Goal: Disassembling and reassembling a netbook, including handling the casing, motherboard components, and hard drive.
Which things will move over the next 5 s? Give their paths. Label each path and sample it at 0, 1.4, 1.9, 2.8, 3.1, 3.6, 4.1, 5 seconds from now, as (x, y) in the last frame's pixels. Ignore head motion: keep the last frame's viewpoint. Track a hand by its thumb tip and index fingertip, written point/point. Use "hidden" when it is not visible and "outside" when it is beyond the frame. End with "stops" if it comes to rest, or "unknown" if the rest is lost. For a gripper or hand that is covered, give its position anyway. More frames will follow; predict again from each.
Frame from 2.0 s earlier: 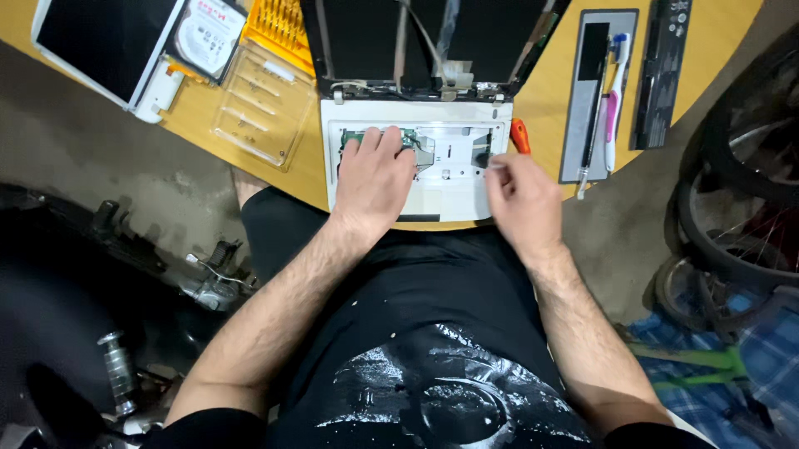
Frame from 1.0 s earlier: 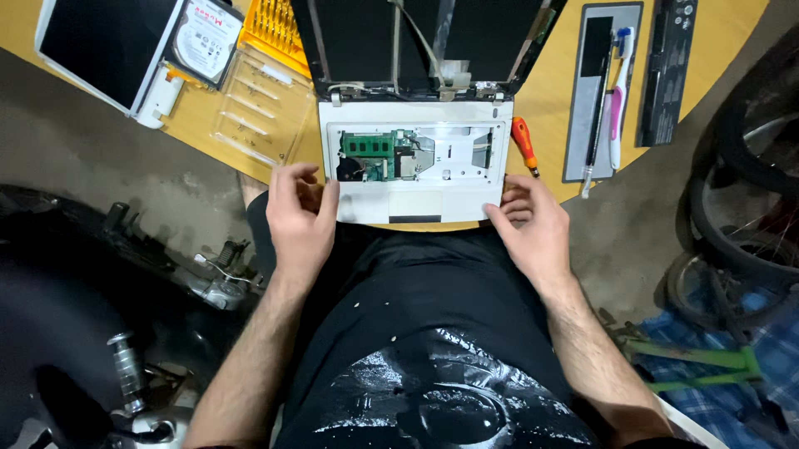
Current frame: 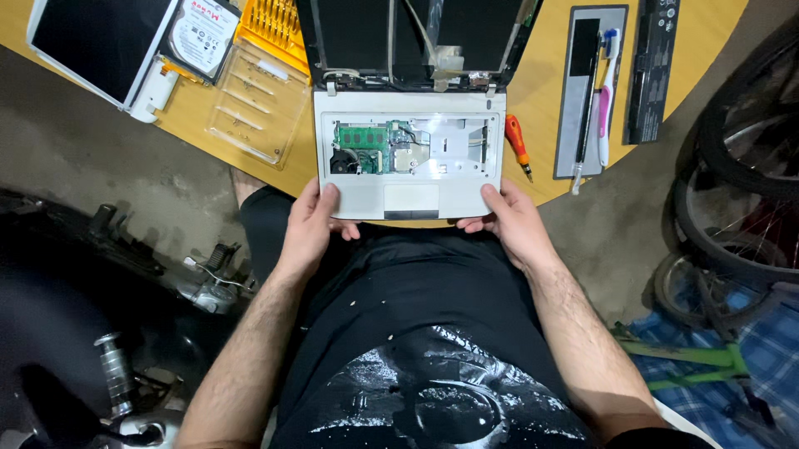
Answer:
open white netbook: (411, 105) (411, 102) (414, 121) (428, 144) (427, 140) (443, 150) (443, 161) (440, 160)
left hand: (330, 186)/(344, 183) (325, 165)/(333, 147) (367, 203)/(344, 163) (373, 212)/(353, 177) (362, 168)/(344, 143) (397, 151)/(371, 113) (374, 148)/(371, 119) (356, 219)/(365, 198)
right hand: (485, 186)/(473, 183) (494, 163)/(483, 155) (509, 172)/(496, 166) (526, 148)/(515, 132) (515, 157)/(506, 147) (487, 169)/(505, 144) (487, 171)/(501, 149) (509, 196)/(502, 176)

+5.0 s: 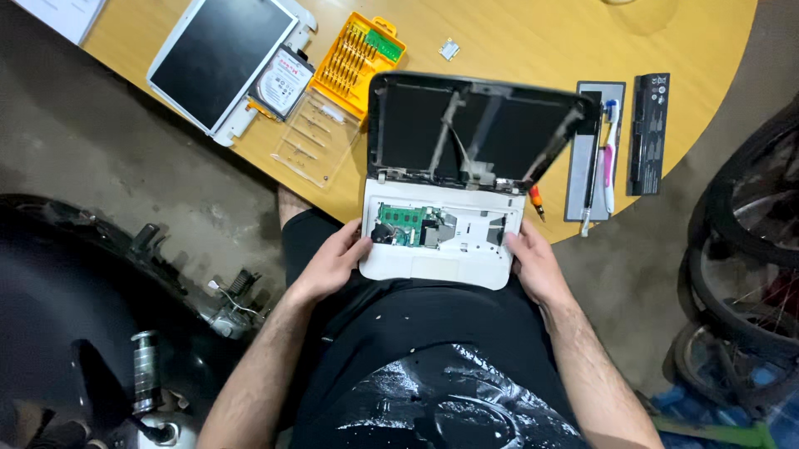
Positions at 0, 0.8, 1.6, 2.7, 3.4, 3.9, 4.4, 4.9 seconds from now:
open white netbook: (446, 192) (446, 155) (452, 145) stops
orange-handled screwdriver: (537, 200) (537, 200) (472, 237) (468, 247) (476, 246) (480, 242) (469, 199) (453, 200)
left hand: (368, 239)/(378, 222) (379, 205)/(372, 204) (418, 232)/(423, 210) (405, 208)/(412, 191) (401, 220)/(406, 193) (409, 187)/(403, 186) (406, 193)/(401, 200) (406, 194)/(411, 192)
right hand: (506, 229)/(500, 212) (505, 199)/(519, 205) (474, 239)/(467, 215) (470, 248)/(468, 226) (478, 249)/(474, 228) (477, 246)/(475, 232) (446, 197)/(452, 193) (428, 194)/(442, 194)

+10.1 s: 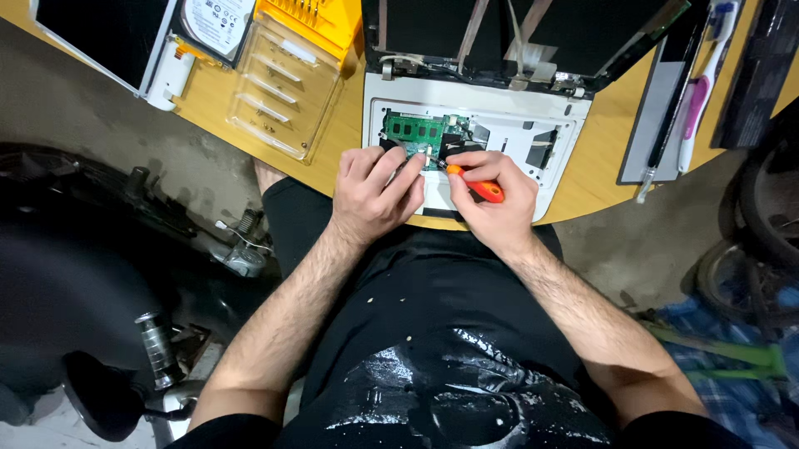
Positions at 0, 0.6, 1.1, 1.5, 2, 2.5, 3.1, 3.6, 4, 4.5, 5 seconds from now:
orange-handled screwdriver: (477, 185) (477, 184) (477, 183) (477, 182) (483, 180) (482, 176) (524, 179) (592, 157) (582, 153) stops
left hand: (418, 172)/(422, 159) (423, 174)/(424, 159) (419, 178)/(424, 160) (418, 175)/(424, 158) (410, 172)/(416, 161) (424, 175)/(422, 155) (425, 188)/(421, 157) (374, 174)/(377, 167) (367, 175)/(367, 165) (370, 184)/(362, 193) (395, 198)/(382, 216)
right hand: (449, 170)/(467, 181) (452, 172)/(468, 180) (453, 170)/(469, 180) (454, 172)/(468, 179) (460, 171)/(476, 178) (461, 170)/(477, 175) (507, 184)/(535, 180) (594, 168)/(595, 151) (573, 174)/(574, 166) (528, 212)/(541, 219) (527, 206)/(533, 205)

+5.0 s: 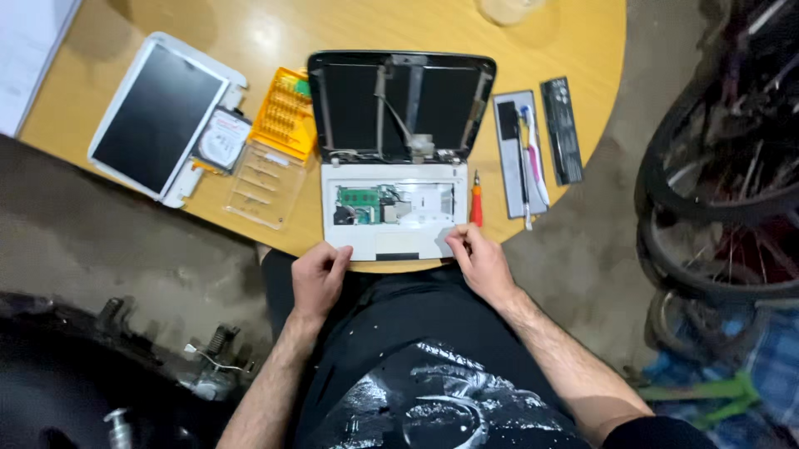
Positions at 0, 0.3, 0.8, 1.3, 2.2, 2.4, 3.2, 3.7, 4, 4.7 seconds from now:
2.5-inch hard drive: (222, 138) (222, 138) (222, 138) (218, 136) (351, 253) (400, 277) (419, 269) (420, 245) stops
left hand: (350, 248)/(342, 265) (340, 249)/(328, 265) (237, 198)/(238, 209) (214, 163)/(220, 164) (317, 259)/(311, 250) (365, 273)/(361, 265) (389, 269)/(388, 262) (394, 262)/(387, 242) (392, 257)/(386, 243) (398, 263)/(384, 241)
right hand: (449, 241)/(454, 240) (432, 236)/(434, 253) (332, 227)/(324, 217) (226, 129)/(229, 124) (384, 257)/(388, 227) (424, 292)/(429, 250) (422, 289)/(413, 246) (433, 264)/(418, 225) (429, 263)/(417, 224) (425, 260)/(421, 224)

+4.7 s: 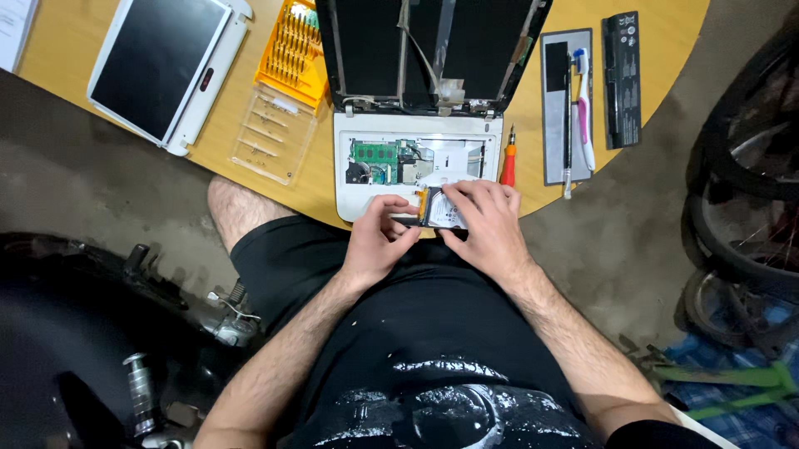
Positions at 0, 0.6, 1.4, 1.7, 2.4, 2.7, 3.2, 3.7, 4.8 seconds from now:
2.5-inch hard drive: (448, 208) (448, 210) (445, 159) (448, 159) (461, 157) (451, 158) (449, 160) (445, 161) (453, 160)
left hand: (417, 230)/(403, 205) (417, 220)/(400, 203) (414, 179)/(409, 176) (413, 167)/(405, 156) (413, 168)/(412, 147) (411, 161)/(409, 149) (409, 165)/(408, 153) (410, 163)/(408, 152) (434, 193)/(436, 176)
right hand: (448, 228)/(445, 188) (437, 233)/(439, 188) (447, 185)/(439, 154) (448, 185)/(440, 156) (460, 181)/(456, 151) (449, 182)/(444, 154) (449, 184)/(442, 159) (444, 181)/(443, 161) (508, 170)/(518, 156)

